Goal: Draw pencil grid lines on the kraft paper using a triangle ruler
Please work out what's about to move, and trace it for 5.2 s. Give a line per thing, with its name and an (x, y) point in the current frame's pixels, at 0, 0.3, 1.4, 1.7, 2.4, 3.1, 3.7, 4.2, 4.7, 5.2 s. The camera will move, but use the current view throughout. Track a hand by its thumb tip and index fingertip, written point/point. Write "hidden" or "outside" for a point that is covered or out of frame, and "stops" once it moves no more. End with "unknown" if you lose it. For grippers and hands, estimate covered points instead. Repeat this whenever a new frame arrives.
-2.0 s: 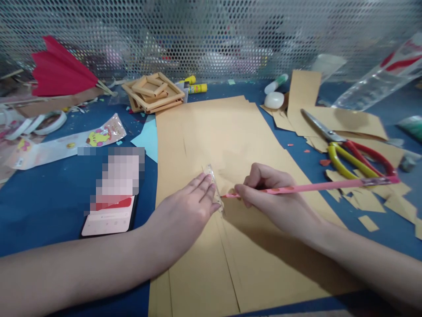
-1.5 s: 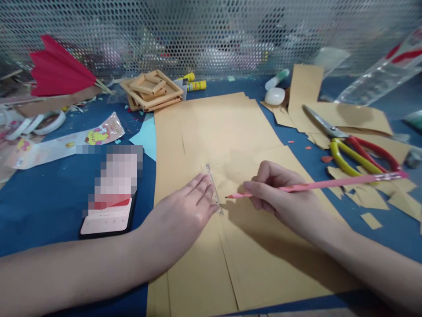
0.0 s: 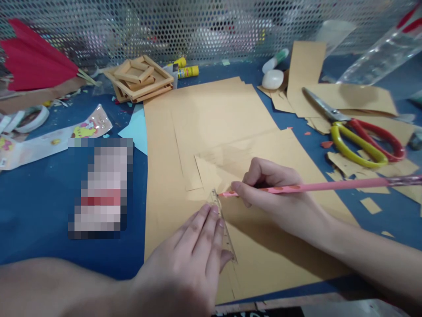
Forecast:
pink pencil: (316, 187) (313, 187) (319, 193) (324, 207) (312, 203) (339, 261) (356, 245) (350, 243) (338, 237) (340, 238)
clear triangle ruler: (223, 227) (224, 231) (224, 232) (224, 231) (224, 232) (219, 231) (223, 248) (223, 247) (224, 247) (218, 259)
left hand: (227, 255)/(227, 224) (229, 262)/(229, 227) (228, 263)/(228, 227) (230, 262)/(230, 228) (226, 265)/(230, 236) (216, 257)/(224, 231) (231, 281)/(228, 243) (229, 280)/(229, 245) (228, 280)/(228, 245) (236, 310)/(223, 256)
right hand: (235, 184)/(256, 192) (235, 184)/(256, 191) (240, 199)/(266, 204) (245, 221)/(273, 225) (252, 219)/(273, 220) (239, 222)/(248, 222) (244, 227)/(273, 247) (244, 232)/(278, 250) (242, 248)/(279, 260) (243, 247)/(279, 261)

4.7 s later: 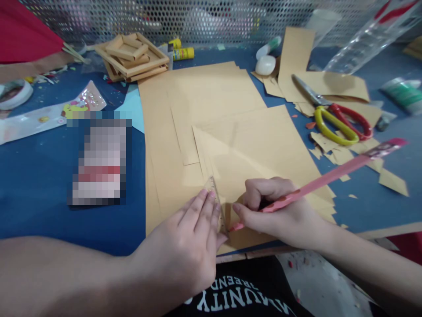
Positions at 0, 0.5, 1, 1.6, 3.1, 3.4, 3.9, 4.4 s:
pink pencil: (313, 186) (315, 186) (316, 188) (310, 185) (271, 115) (268, 116) stops
clear triangle ruler: (219, 211) (214, 220) (213, 243) (216, 254) (203, 158) stops
left hand: (223, 237)/(223, 209) (229, 257)/(218, 216) (205, 281)/(216, 247) (201, 286)/(216, 240) (200, 173)/(205, 154) (201, 172)/(207, 154) (202, 170)/(206, 156) (202, 168)/(207, 156)
right hand: (235, 208)/(266, 213) (236, 208)/(266, 213) (234, 204)/(266, 212) (237, 203)/(267, 212) (211, 120)/(223, 126) (210, 122)/(223, 128) stops

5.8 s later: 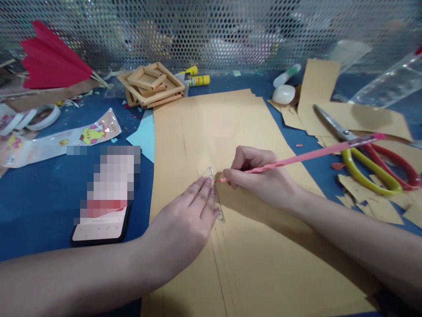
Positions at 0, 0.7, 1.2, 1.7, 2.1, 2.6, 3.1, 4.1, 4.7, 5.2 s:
pink pencil: (299, 158) (279, 161) (325, 184) (325, 209) (328, 210) (330, 210) (312, 194) (352, 246) (359, 249) (358, 240)
clear triangle ruler: (215, 196) (214, 196) (217, 218) (224, 238) (225, 238) (226, 237) (225, 238) (231, 264) (234, 266) (234, 266)
kraft paper sheet with pencil lines: (270, 232) (270, 232) (273, 243) (273, 242) (273, 242) (273, 242) (273, 242) (274, 236) (278, 236) (278, 236)
left hand: (212, 212)/(216, 196) (209, 214)/(216, 196) (213, 239)/(219, 217) (224, 261)/(229, 235) (227, 263)/(228, 238) (231, 262)/(229, 237) (232, 262)/(229, 235) (235, 294)/(235, 263) (237, 299)/(240, 267) (235, 301)/(240, 269)
right hand: (226, 173)/(241, 177) (228, 195)/(246, 195) (229, 189)/(245, 193) (232, 196)/(250, 206) (233, 196)/(250, 207) (234, 197)/(252, 208) (237, 213)/(261, 219) (242, 218)/(263, 234) (241, 220)/(265, 236) (245, 231)/(271, 243)

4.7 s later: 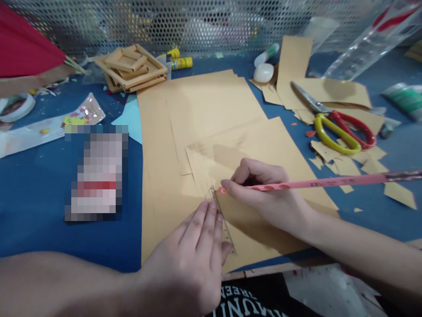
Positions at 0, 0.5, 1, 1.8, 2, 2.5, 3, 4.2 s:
pink pencil: (315, 183) (315, 177) (297, 181) (276, 217) (274, 206) (355, 198) (337, 203) (328, 200)
kraft paper sheet with pencil lines: (257, 189) (257, 189) (257, 189) (251, 194) (257, 185) (259, 178) stops
right hand: (226, 183)/(246, 191) (229, 192)/(251, 196) (237, 228)/(258, 226) (233, 196)/(218, 179) (235, 188)/(223, 171) (255, 169)/(234, 165) (242, 199)/(269, 210) (238, 213)/(270, 220)

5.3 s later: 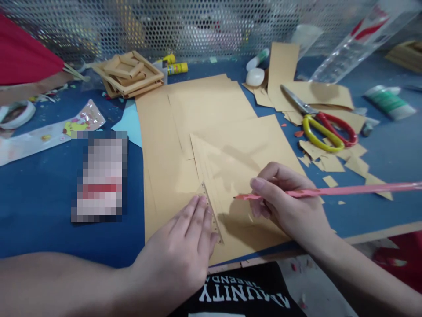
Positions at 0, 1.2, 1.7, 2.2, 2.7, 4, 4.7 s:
pink pencil: (324, 192) (269, 201) (251, 106) (245, 117) (244, 117) (248, 118) (248, 118)
clear triangle ruler: (212, 216) (197, 176) (195, 172) (196, 164) stops
kraft paper sheet with pencil lines: (251, 178) (240, 186) stops
left hand: (210, 238)/(214, 218) (192, 184)/(198, 165) (198, 181)/(195, 165) (198, 171)/(195, 158) stops
right hand: (253, 178)/(260, 192) (241, 213)/(225, 177) (196, 115)/(197, 131) (196, 129)/(209, 132) stops

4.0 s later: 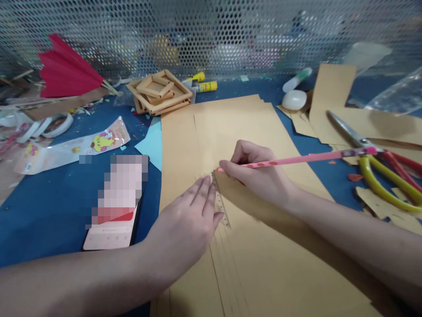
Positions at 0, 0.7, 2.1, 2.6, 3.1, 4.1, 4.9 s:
pink pencil: (295, 160) (295, 160) (295, 160) (291, 149) (291, 147) (279, 151) (341, 206)
right hand: (223, 163)/(239, 168) (224, 163)/(238, 168) (225, 162)/(239, 167) (226, 171)/(242, 173) (227, 169)/(243, 171) (230, 184)/(247, 184) (237, 197)/(260, 204)

